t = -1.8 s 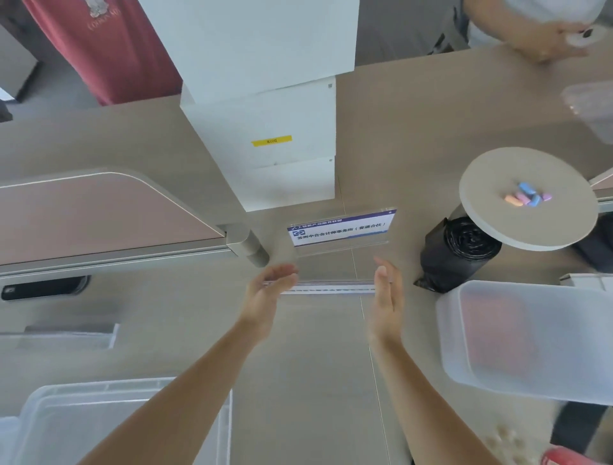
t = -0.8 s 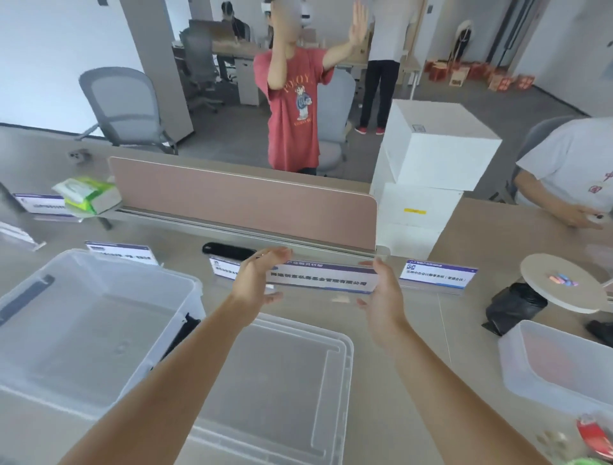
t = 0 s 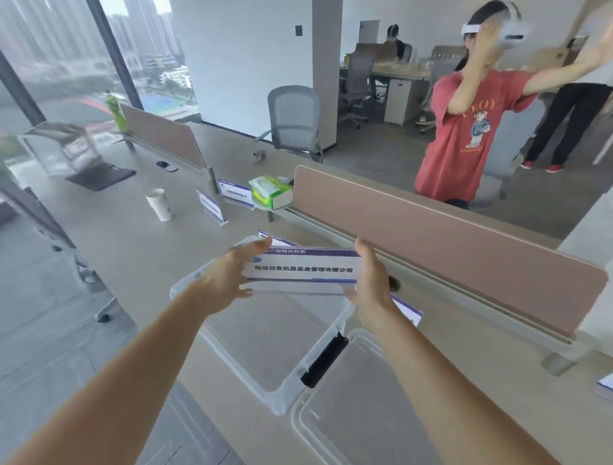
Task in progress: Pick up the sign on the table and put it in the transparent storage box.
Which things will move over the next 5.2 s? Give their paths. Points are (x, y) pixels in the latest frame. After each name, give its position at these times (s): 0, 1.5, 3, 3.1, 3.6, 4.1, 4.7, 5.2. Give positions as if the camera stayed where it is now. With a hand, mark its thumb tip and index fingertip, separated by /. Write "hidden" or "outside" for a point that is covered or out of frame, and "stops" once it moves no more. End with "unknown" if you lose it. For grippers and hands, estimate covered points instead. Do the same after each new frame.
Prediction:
acrylic name sign with purple border: (302, 268) (249, 285) (246, 274) (237, 283) stops
left hand: (273, 243)/(274, 252) (224, 299)/(238, 290) (242, 278)/(238, 268) (246, 273)/(245, 263) (298, 278)/(304, 284) (413, 307)/(408, 317) (514, 317)/(487, 317) (601, 322)/(588, 339)
right hand: (353, 242)/(343, 258) (263, 272)/(258, 279) (271, 267)/(260, 271) (277, 261)/(266, 264) (332, 278)/(316, 280) (509, 376)/(483, 372) outside outside

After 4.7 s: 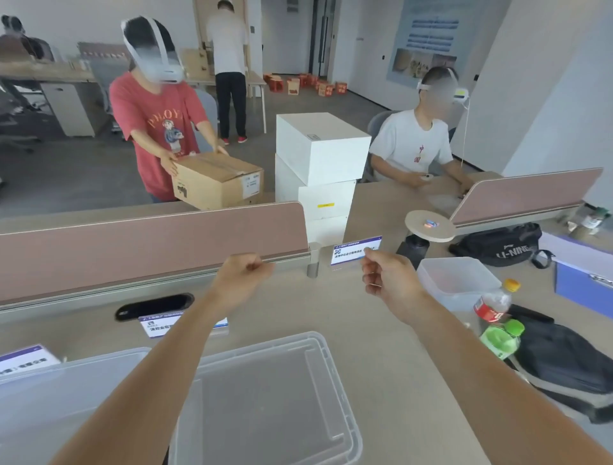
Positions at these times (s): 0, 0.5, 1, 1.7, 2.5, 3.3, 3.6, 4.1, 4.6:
acrylic name sign with purple border and square blue logo: (356, 251) (356, 251) (356, 251) (356, 251) (363, 233) (216, 294) (126, 349) outside outside
left hand: (272, 265)/(258, 279) (310, 235)/(311, 248) (338, 238)/(339, 243) (339, 238)/(331, 255) (338, 217)/(345, 227) (172, 292)/(187, 303) (60, 364)/(66, 384) outside outside
right hand: (365, 254)/(363, 264) (393, 233)/(388, 241) (385, 233)/(382, 241) (376, 235)/(375, 242) (389, 220)/(381, 226) (238, 248)/(245, 264) (137, 286)/(150, 302) outside outside

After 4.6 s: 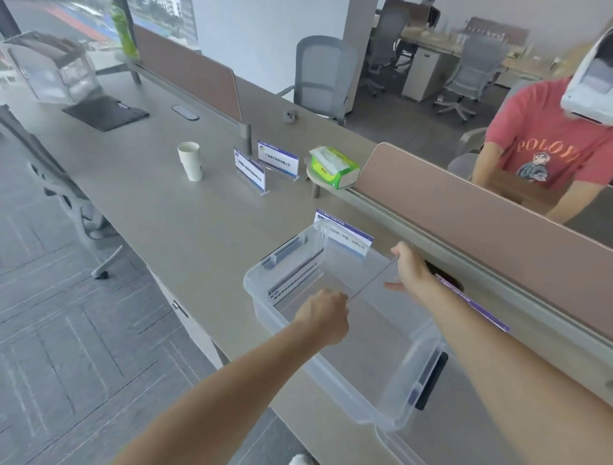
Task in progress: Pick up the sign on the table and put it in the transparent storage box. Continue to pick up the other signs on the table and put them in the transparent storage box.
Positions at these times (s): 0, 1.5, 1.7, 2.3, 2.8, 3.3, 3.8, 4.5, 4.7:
acrylic name sign with purple border and square blue logo: (369, 283) (314, 278) (315, 279) (318, 278) (319, 267) stops
acrylic name sign with purple and blue border: (472, 304) (472, 304) (472, 304) (472, 304) (472, 304) (472, 304) (472, 304) (460, 308) (461, 306)
left hand: (339, 305)/(337, 309) (289, 306)/(285, 297) (289, 307)/(285, 296) (291, 303)/(288, 295) (307, 293)/(304, 288) (395, 275)/(393, 272) (467, 284)/(464, 279) (438, 286)/(444, 288) (435, 282)/(439, 289)
right hand: (394, 251)/(386, 254) (339, 298)/(332, 289) (338, 295)/(331, 290) (337, 290)/(332, 283) (341, 287)/(334, 284) (424, 278)/(417, 284) (536, 330)/(525, 340) (494, 324)/(491, 323) (495, 323)/(492, 324)

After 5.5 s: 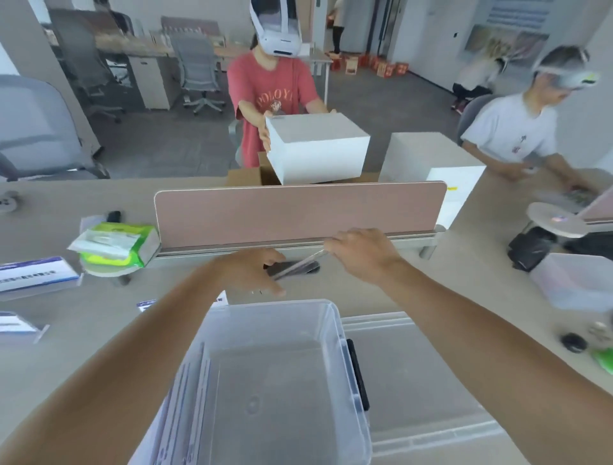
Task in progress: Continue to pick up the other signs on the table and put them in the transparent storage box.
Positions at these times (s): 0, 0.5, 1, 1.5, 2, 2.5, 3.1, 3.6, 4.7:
acrylic name sign with purple and blue border: (297, 265) (268, 285) (264, 302) (237, 321) (242, 371) (233, 377) (223, 377) stops
left hand: (280, 293)/(283, 262) (274, 319)/(262, 261) (278, 325)/(273, 298) (233, 360)/(231, 358) (252, 416)/(244, 396) (238, 415)/(232, 399) (228, 419)/(221, 402) (205, 382)/(210, 376) (127, 281)/(112, 306)
right hand: (346, 248)/(331, 247) (299, 249)/(285, 220) (251, 243)/(254, 251) (229, 295)/(232, 295) (238, 358)/(239, 364) (225, 361)/(230, 373) (214, 363)/(220, 372) (215, 335)/(221, 342) (200, 258)/(204, 271)

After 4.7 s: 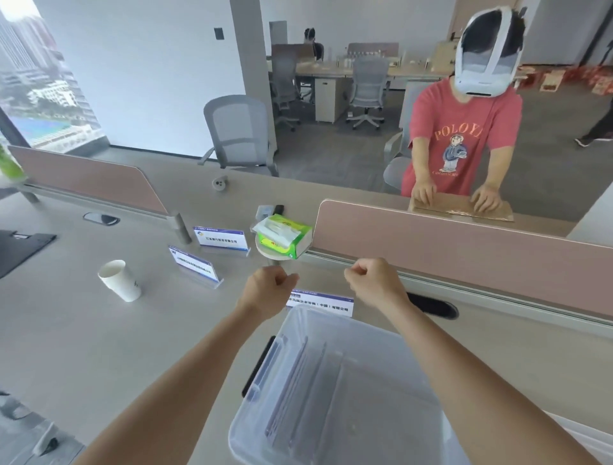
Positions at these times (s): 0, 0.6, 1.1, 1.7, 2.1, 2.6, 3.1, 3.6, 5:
acrylic name sign with KPMG logo: (320, 304) (320, 304) (313, 299) (305, 264) (306, 250) (359, 353) (380, 418) (364, 424) (351, 435)
left hand: (291, 272)/(278, 289) (290, 283)/(285, 273) (308, 294)/(301, 283) (291, 246)/(288, 255) (298, 225)/(298, 227) (388, 296)/(388, 297) (397, 355)/(389, 357) (377, 362)/(367, 370) (357, 341)/(345, 349)
right hand: (351, 272)/(351, 284) (314, 276)/(327, 276) (327, 300)/(331, 303) (326, 268)/(335, 274) (313, 265)/(329, 279) (362, 332)/(365, 339) (388, 395)/(391, 403) (367, 408)/(372, 404) (367, 380)/(365, 385)

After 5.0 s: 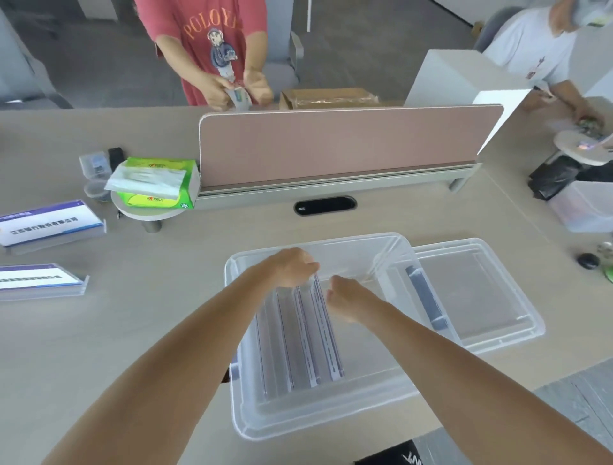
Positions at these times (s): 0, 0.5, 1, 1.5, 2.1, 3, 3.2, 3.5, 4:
acrylic name sign with W logo: (36, 278) (36, 278) (36, 278) (36, 278) (36, 278) (20, 271) (5, 265) outside outside
left hand: (310, 261)/(301, 275) (180, 261)/(192, 262) outside outside outside outside outside outside outside
right hand: (333, 290)/(330, 295) (250, 263)/(259, 278) (79, 309)/(101, 313) outside (16, 261)/(42, 259) (40, 268)/(43, 263) (17, 271)/(17, 267) outside outside

